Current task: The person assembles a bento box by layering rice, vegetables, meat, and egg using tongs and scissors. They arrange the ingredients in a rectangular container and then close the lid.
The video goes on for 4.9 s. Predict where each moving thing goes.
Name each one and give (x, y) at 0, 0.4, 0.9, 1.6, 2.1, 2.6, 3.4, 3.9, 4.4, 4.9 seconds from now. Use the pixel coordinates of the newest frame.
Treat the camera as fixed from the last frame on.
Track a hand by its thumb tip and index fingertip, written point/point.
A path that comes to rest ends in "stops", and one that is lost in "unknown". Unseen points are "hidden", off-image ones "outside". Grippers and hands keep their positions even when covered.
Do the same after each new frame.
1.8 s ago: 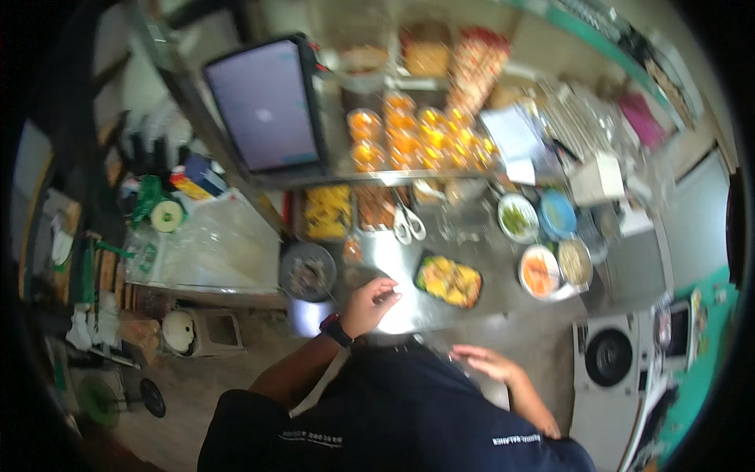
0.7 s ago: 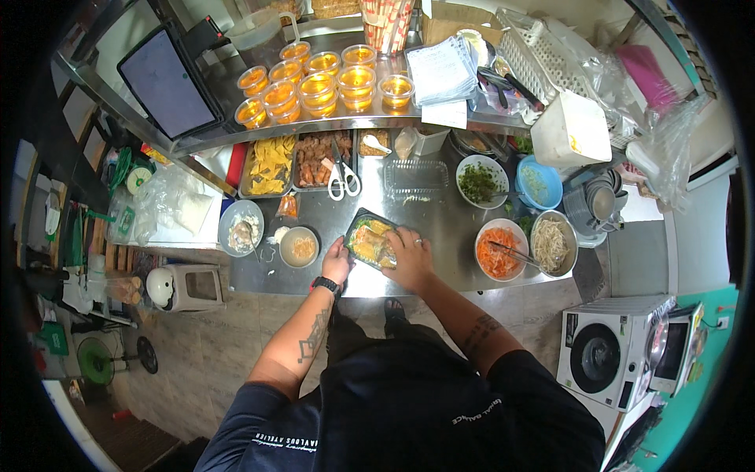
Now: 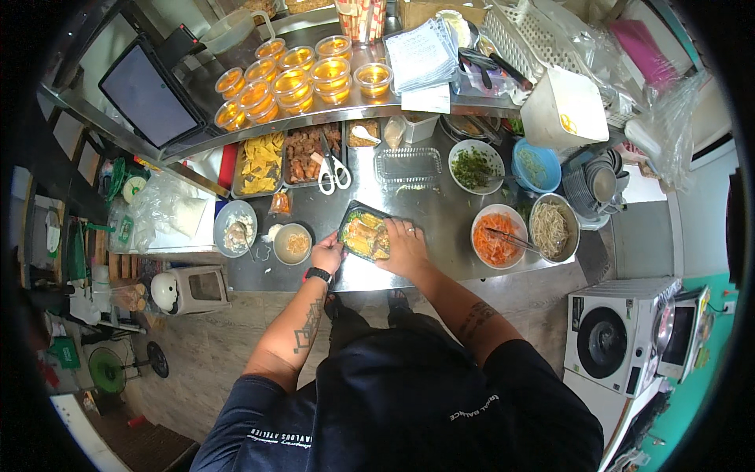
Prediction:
black bento box filled with food: (370, 234) (373, 237) (372, 238) (374, 239) (372, 237) (372, 238) (389, 253) (387, 253) (394, 253) (393, 252)
clear plastic lid: (372, 235) (375, 238) (374, 238) (375, 240) (374, 238) (373, 239) (389, 255) (387, 254) (395, 254) (395, 253)
left hand: (341, 242)/(338, 232) (341, 246)/(341, 239) (345, 245)/(346, 238) (340, 248)/(343, 241) (341, 248)/(345, 242) (346, 252)/(347, 245) (358, 236)/(358, 239) (391, 257)/(379, 223) (400, 268)/(390, 234) (401, 268)/(391, 233)
right hand: (381, 261)/(388, 221) (383, 263)/(391, 221) (384, 262)/(389, 221) (384, 265)/(387, 223) (384, 263)/(387, 221) (386, 262)/(387, 222) (405, 271)/(394, 233) (404, 272)/(395, 235) (423, 232)/(422, 230) (429, 266)/(429, 260)

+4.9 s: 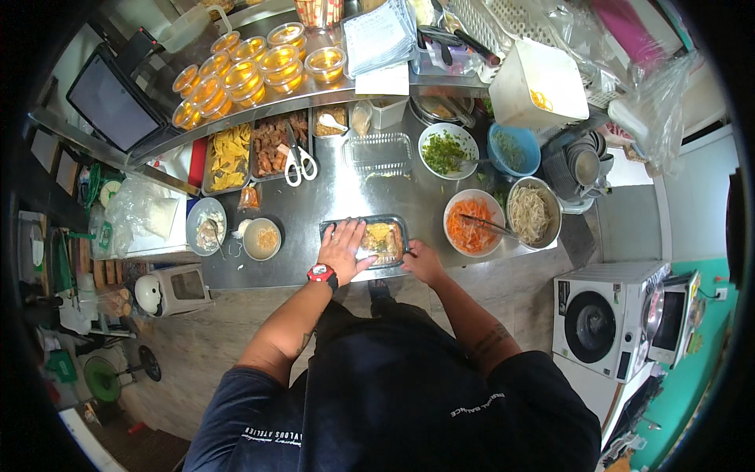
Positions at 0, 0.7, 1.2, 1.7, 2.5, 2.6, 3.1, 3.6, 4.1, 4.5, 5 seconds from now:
black bento box filled with food: (365, 242) (362, 244) (293, 237) (280, 253) (266, 256) (262, 257) (240, 272) (204, 286) (205, 293) (219, 293) (219, 285)
clear plastic lid: (367, 243) (362, 247) (292, 237) (280, 254) (267, 258) (262, 259) (241, 274) (204, 288) (205, 294) (219, 295) (218, 280)
left hand: (373, 258)/(361, 222) (332, 245)/(322, 241) (284, 246)/(300, 228) (271, 258)/(285, 241) (258, 266)/(274, 244) (254, 266)/(270, 244) (224, 291)/(246, 259) (195, 302)/(210, 275) (195, 308)/(211, 282) (210, 313)/(223, 282) (213, 308)/(221, 283)
right hand: (404, 255)/(404, 248) (391, 241)/(397, 241) (521, 111)/(525, 112) (559, 105)/(555, 99) (563, 101)/(562, 93) (569, 97)/(569, 92) (251, 236)/(252, 225) (221, 263)/(220, 258) (237, 194)/(234, 202) (171, 255)/(173, 247) (184, 336)/(185, 331)

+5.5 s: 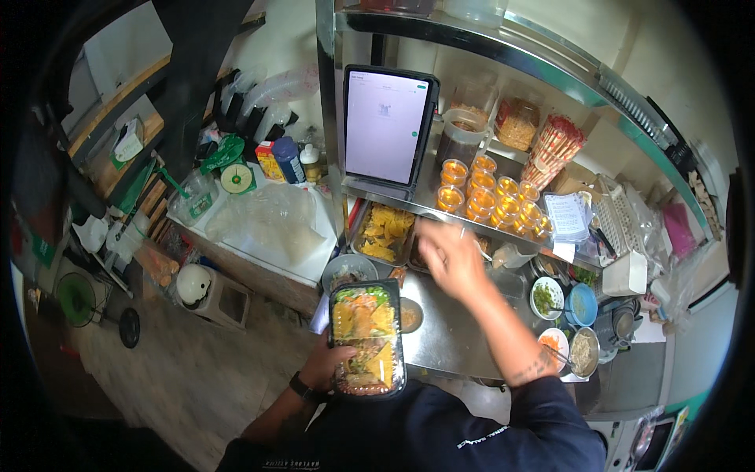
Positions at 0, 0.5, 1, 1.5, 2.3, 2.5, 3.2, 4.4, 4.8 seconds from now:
black bento box filled with food: (366, 339) (313, 350) (312, 348) (310, 352) (332, 342) (356, 335) (401, 320) (436, 330) (415, 315)
clear plastic lid: (363, 341) (312, 352) (310, 350) (309, 354) (330, 343) (354, 335) (400, 321) (435, 330) (414, 316)
chopsticks in red and white wrapper: hidden hidden hidden hidden hidden hidden (481, 261) (470, 289) (436, 284)
chopsticks in red and white wrapper: hidden hidden hidden hidden hidden hidden (485, 259) (465, 360) (433, 373)
left hand: (355, 351)/(361, 323) (295, 356)/(300, 331) (290, 352)/(299, 330) (285, 356)/(293, 338) (304, 342)/(330, 336) (335, 334)/(351, 327) (372, 309)/(391, 307) (419, 313)/(427, 320) (399, 308)/(405, 308)
right hand: (423, 247)/(426, 227) (416, 138)/(424, 91) (403, 166)/(404, 123) (384, 156)/(390, 106) (497, 241)/(495, 241) (575, 154)/(580, 162) (526, 226)/(519, 229) (456, 322)/(481, 298) (457, 382)/(459, 364)

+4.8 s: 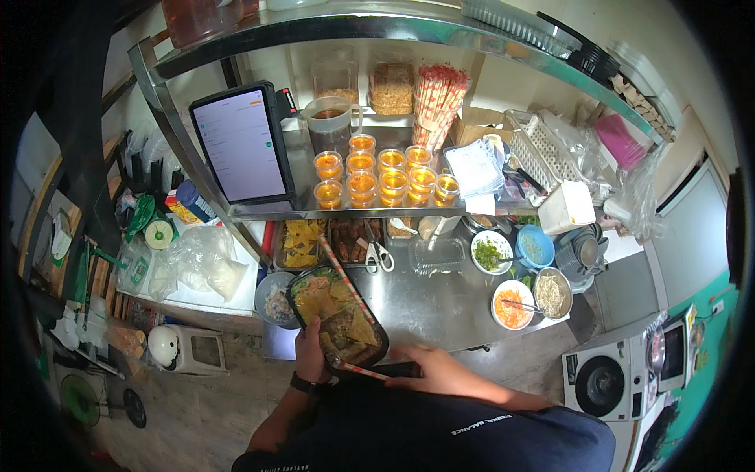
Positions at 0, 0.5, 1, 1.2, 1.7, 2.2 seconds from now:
black bento box filled with food: (337, 319) (337, 327) (352, 330) (356, 325) (400, 330) (403, 320)
clear plastic lid: (336, 320) (336, 329) (350, 332) (355, 327) (401, 331) (403, 321)
chopsticks in red and white wrapper: (348, 282) (355, 294) (380, 316) (383, 311) (417, 321) (415, 307)
chopsticks in red and white wrapper: (368, 373) (490, 93) hidden hidden hidden hidden
stack of white printed paper slips: (474, 169) (474, 169) (474, 169) (474, 169) (475, 167) (483, 153)
left hand: (316, 317)/(327, 314) (314, 330)/(325, 323) (328, 329)/(336, 322) (340, 329)/(348, 324) (406, 332)/(404, 324) (407, 329)/(392, 323)
right hand: (394, 377)/(395, 356) (476, 96)/(479, 102) (357, 254)/(355, 255) (441, 178)/(447, 172) (499, 160)/(504, 160) (510, 151)/(511, 149)

